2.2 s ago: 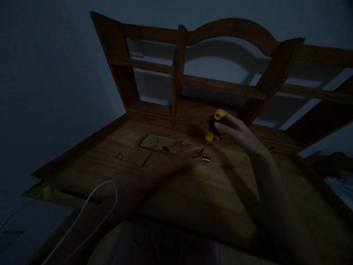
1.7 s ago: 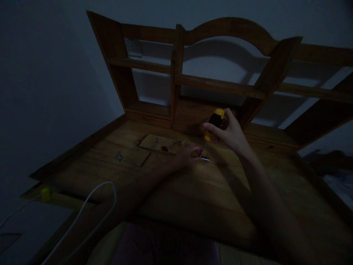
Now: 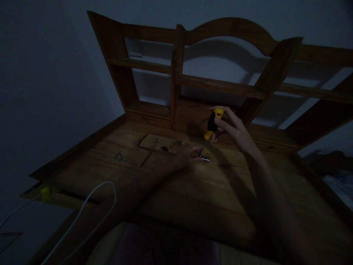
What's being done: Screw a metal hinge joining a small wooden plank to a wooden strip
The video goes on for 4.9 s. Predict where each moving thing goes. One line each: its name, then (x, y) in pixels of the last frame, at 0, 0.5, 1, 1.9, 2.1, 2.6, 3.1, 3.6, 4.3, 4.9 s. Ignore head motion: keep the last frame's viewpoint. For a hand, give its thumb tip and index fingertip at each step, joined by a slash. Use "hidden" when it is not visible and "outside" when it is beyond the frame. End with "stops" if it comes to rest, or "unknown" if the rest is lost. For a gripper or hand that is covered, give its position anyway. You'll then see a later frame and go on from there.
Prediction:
left hand: (204, 159)/(203, 155) (204, 159)/(203, 155) (203, 159)/(203, 155) (204, 156)/(203, 154) (204, 156)/(202, 153) (215, 140)/(212, 124) (225, 131)/(226, 114) (220, 124)/(224, 106) (227, 117)/(229, 110) (227, 120)/(229, 108)
right hand: (216, 120)/(213, 112) (213, 122)/(217, 109) (211, 123)/(221, 110) (210, 121)/(219, 111) (220, 118)/(216, 107) (213, 118)/(220, 113) (231, 114)/(225, 107) (238, 113)/(232, 112) (228, 156)/(223, 154) (229, 156)/(224, 155)

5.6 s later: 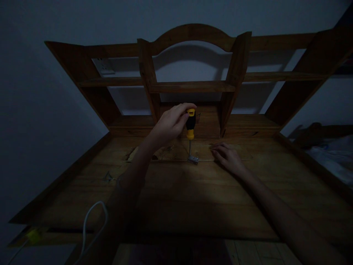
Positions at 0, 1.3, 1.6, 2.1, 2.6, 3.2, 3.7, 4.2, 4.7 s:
left hand: (191, 116)/(198, 109) (193, 115)/(198, 108) (194, 116)/(197, 110) (197, 117)/(195, 109) (198, 118)/(195, 108) (198, 120)/(198, 110) (195, 118)/(198, 108) (190, 119)/(198, 110) (194, 118)/(199, 103)
right hand: (215, 152)/(210, 150) (199, 162)/(193, 157) stops

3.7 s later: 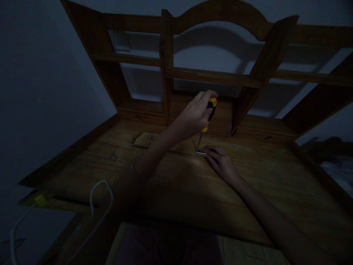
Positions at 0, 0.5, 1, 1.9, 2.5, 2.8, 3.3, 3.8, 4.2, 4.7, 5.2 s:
left hand: (216, 109)/(222, 98) (210, 110)/(221, 100) (214, 109)/(223, 93) (221, 114)/(219, 99) (217, 114)/(219, 99) (210, 113)/(219, 99) (214, 114)/(218, 105) (217, 110)/(220, 100) (213, 107)/(220, 95) (219, 116)/(219, 100) (221, 112)/(221, 99)

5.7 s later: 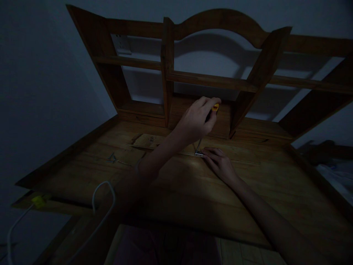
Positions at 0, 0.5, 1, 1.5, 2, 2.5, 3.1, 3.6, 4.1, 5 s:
left hand: (215, 113)/(222, 103) (212, 114)/(221, 101) (213, 116)/(220, 103) (214, 117)/(220, 104) (209, 116)/(222, 103) (210, 114)/(218, 97) (216, 118)/(217, 102) (213, 115)/(220, 99) (214, 117)/(216, 99) (217, 115)/(217, 101)

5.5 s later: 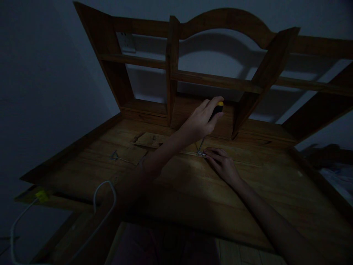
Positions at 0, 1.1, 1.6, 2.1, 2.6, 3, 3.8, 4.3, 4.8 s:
left hand: (222, 114)/(227, 101) (224, 117)/(222, 101) (217, 113)/(223, 99) (223, 116)/(225, 105) (215, 114)/(218, 97) (214, 116)/(218, 99) (218, 116)/(220, 97) (218, 116)/(224, 97) (217, 117)/(227, 101)

